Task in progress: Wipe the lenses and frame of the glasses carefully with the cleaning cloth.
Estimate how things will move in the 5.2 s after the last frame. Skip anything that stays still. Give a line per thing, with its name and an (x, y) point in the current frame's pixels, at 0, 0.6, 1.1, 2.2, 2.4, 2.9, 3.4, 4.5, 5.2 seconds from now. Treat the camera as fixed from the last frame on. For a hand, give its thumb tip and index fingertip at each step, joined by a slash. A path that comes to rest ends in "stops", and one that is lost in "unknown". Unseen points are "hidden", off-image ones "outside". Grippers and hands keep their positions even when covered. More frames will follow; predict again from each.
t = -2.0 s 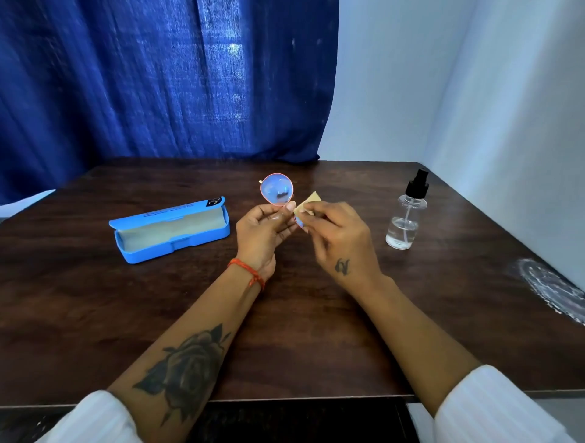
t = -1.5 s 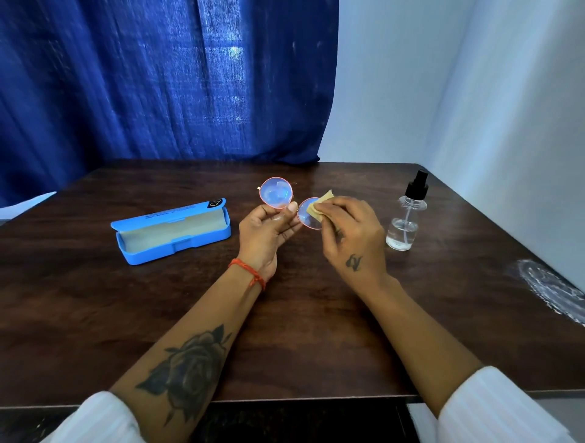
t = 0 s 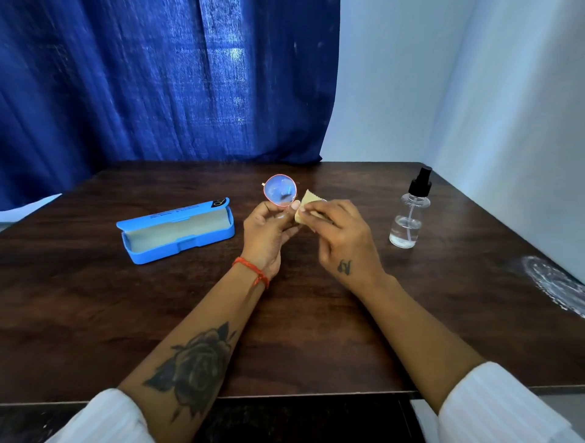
pink wire-rimmed glasses: (292, 200) (295, 200) (296, 202) (298, 200) (302, 202) (307, 215) (307, 217) (312, 222) (310, 223)
yellow cleaning cloth: (308, 204) (319, 201) (321, 226) (341, 195) (326, 178) (295, 198) (297, 188) (304, 205) (297, 200)
left hand: (298, 203)/(293, 201) (300, 203)/(294, 199) (299, 205)/(292, 202) (296, 204)/(293, 201) (300, 204)/(299, 200) (307, 212)/(307, 203) (309, 219)/(309, 216) (311, 222)/(311, 210) (309, 218)/(310, 209)
right hand: (325, 222)/(305, 210) (339, 214)/(321, 201) (336, 230)/(323, 233) (354, 209)/(341, 194) (338, 190)/(329, 175) (314, 203)/(296, 197) (315, 219)/(301, 187) (323, 215)/(305, 208) (317, 212)/(301, 201)

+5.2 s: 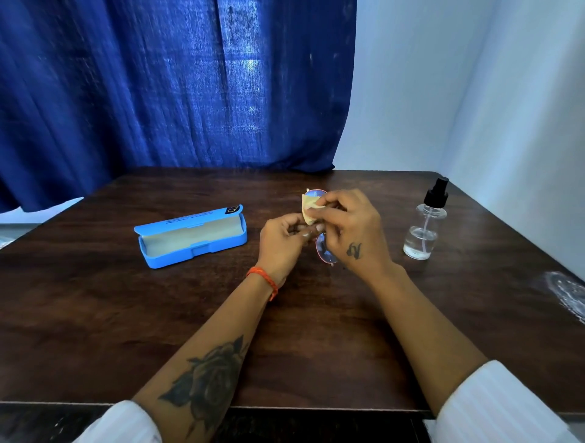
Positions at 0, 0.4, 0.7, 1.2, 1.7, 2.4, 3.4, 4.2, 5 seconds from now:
pink wire-rimmed glasses: (323, 232) (326, 228) (324, 238) (325, 226) (324, 232) (324, 235) (306, 208) (314, 212) (300, 207)
yellow cleaning cloth: (310, 208) (328, 194) (308, 205) (327, 197) (318, 214) (310, 214) (313, 224) (341, 188) (348, 217)
left hand: (322, 227)/(323, 218) (326, 229)/(323, 223) (324, 227)/(324, 219) (324, 226)/(325, 219) (321, 229)/(325, 220) (319, 229)/(323, 217) (302, 219)/(308, 208) (310, 214)/(312, 209) (297, 206)/(300, 203)
right hand: (330, 221)/(314, 209) (350, 205)/(334, 192) (329, 217)/(313, 204) (352, 202)/(334, 192) (337, 218)/(319, 213) (326, 214)/(310, 209) (329, 224)/(313, 218) (346, 191)/(339, 174) (349, 221)/(348, 198)

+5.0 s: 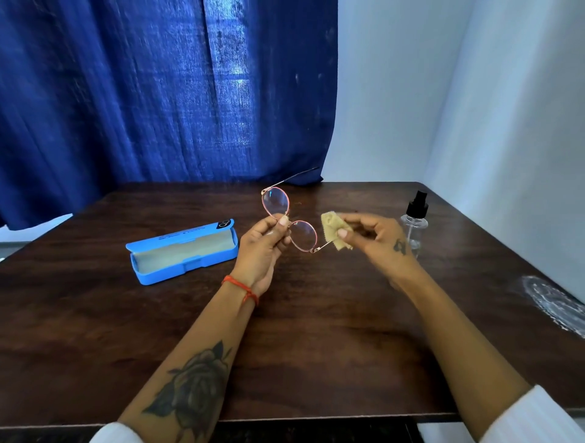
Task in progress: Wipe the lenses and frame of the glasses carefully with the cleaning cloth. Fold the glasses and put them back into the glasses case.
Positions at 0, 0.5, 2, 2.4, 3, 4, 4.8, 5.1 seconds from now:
pink wire-rimmed glasses: (290, 220) (286, 220) (286, 227) (286, 229) (288, 229) (294, 232) (328, 256) (329, 254)
yellow cleaning cloth: (336, 229) (324, 249) (309, 194) (355, 194) (321, 273) (322, 295) stops
left hand: (287, 220)/(290, 217) (280, 217)/(286, 218) (285, 226)/(293, 224) (285, 225)/(292, 224) (286, 223)/(289, 220) (255, 205)/(275, 210) (293, 247)/(306, 240) (293, 245)/(301, 239)
right hand: (337, 233)/(335, 211) (329, 255)/(322, 244) (324, 198)/(316, 186) (371, 206)/(365, 190) (330, 276)/(320, 269) (333, 229)/(339, 222) (359, 246)/(350, 241) (363, 226)/(349, 244)

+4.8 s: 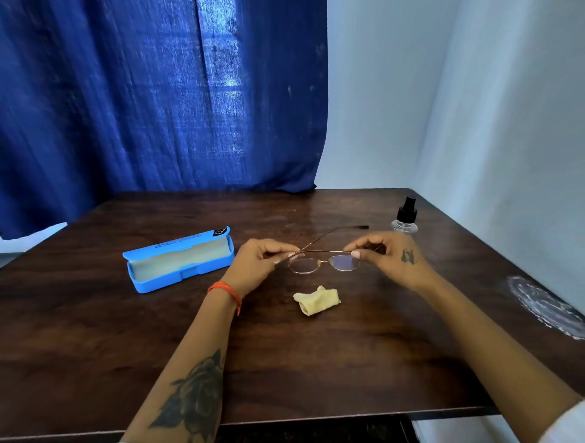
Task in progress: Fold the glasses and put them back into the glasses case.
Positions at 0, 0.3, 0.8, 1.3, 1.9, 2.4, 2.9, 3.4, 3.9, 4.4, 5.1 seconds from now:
yellow cleaning cloth: (317, 301) (317, 301) (317, 301) (317, 301) (316, 303) (299, 305) (305, 303) (301, 317) (311, 324) (295, 313) (181, 259)
left hand: (288, 254)/(301, 246) (288, 252)/(296, 245) (296, 262)/(302, 256) (292, 270)/(301, 270) (296, 305)/(307, 289) (283, 276)/(287, 285) (266, 289)/(262, 297) (264, 312)/(269, 306) (275, 324)/(274, 322) (259, 320)/(264, 306) (146, 271)/(142, 262)
right hand: (352, 251)/(344, 247) (356, 232)/(343, 250) (350, 260)/(349, 257) (348, 274)/(353, 277) (300, 311)/(314, 294) (310, 290)/(313, 285) (330, 297)/(324, 289) (347, 308)/(342, 303) (349, 303)/(346, 310) (329, 310)/(329, 305) (223, 246)/(223, 240)

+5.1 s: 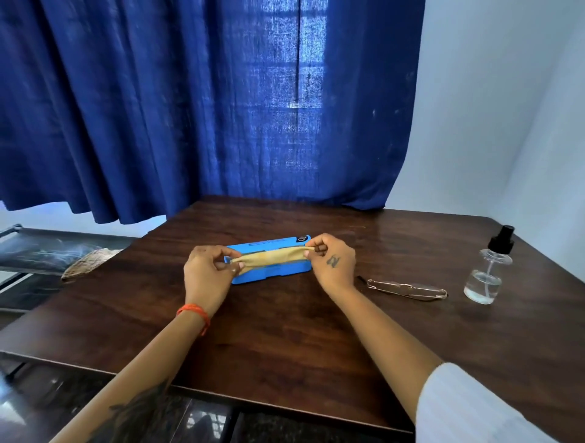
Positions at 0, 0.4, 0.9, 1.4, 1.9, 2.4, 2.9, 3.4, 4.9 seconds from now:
pink wire-rimmed glasses: (405, 290) (405, 290) (405, 290) (405, 290) (405, 290) (399, 285) (344, 259) (270, 259) hidden
blue glasses case: (270, 260) (270, 260) (270, 260) (269, 259) (269, 260) (274, 262) (274, 262) (270, 264) (283, 269)
left hand: (242, 264)/(239, 256) (238, 258)/(230, 252) (250, 254)/(234, 229) (245, 244)/(242, 240) (245, 245)/(237, 242) (249, 246)/(242, 242) (250, 245)/(243, 242) (248, 244)/(243, 245) (266, 279)/(263, 258)
right hand: (305, 251)/(305, 246) (297, 252)/(300, 252) (252, 281)/(254, 259) (247, 284)/(250, 265) (377, 292)/(372, 283) (400, 287)/(399, 286) (357, 277)/(358, 274) (295, 276)/(290, 273) (310, 262)/(315, 246)

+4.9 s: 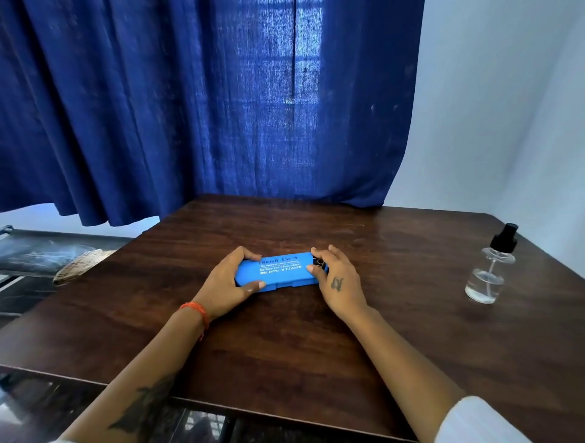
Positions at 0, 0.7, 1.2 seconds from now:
blue glasses case: (281, 270) (323, 266) (394, 270)
left hand: (264, 281)/(260, 260) (315, 274)/(283, 238) (383, 267)/(355, 235)
right hand: (309, 263)/(314, 246) (353, 262)/(363, 240) (422, 281)/(432, 256)

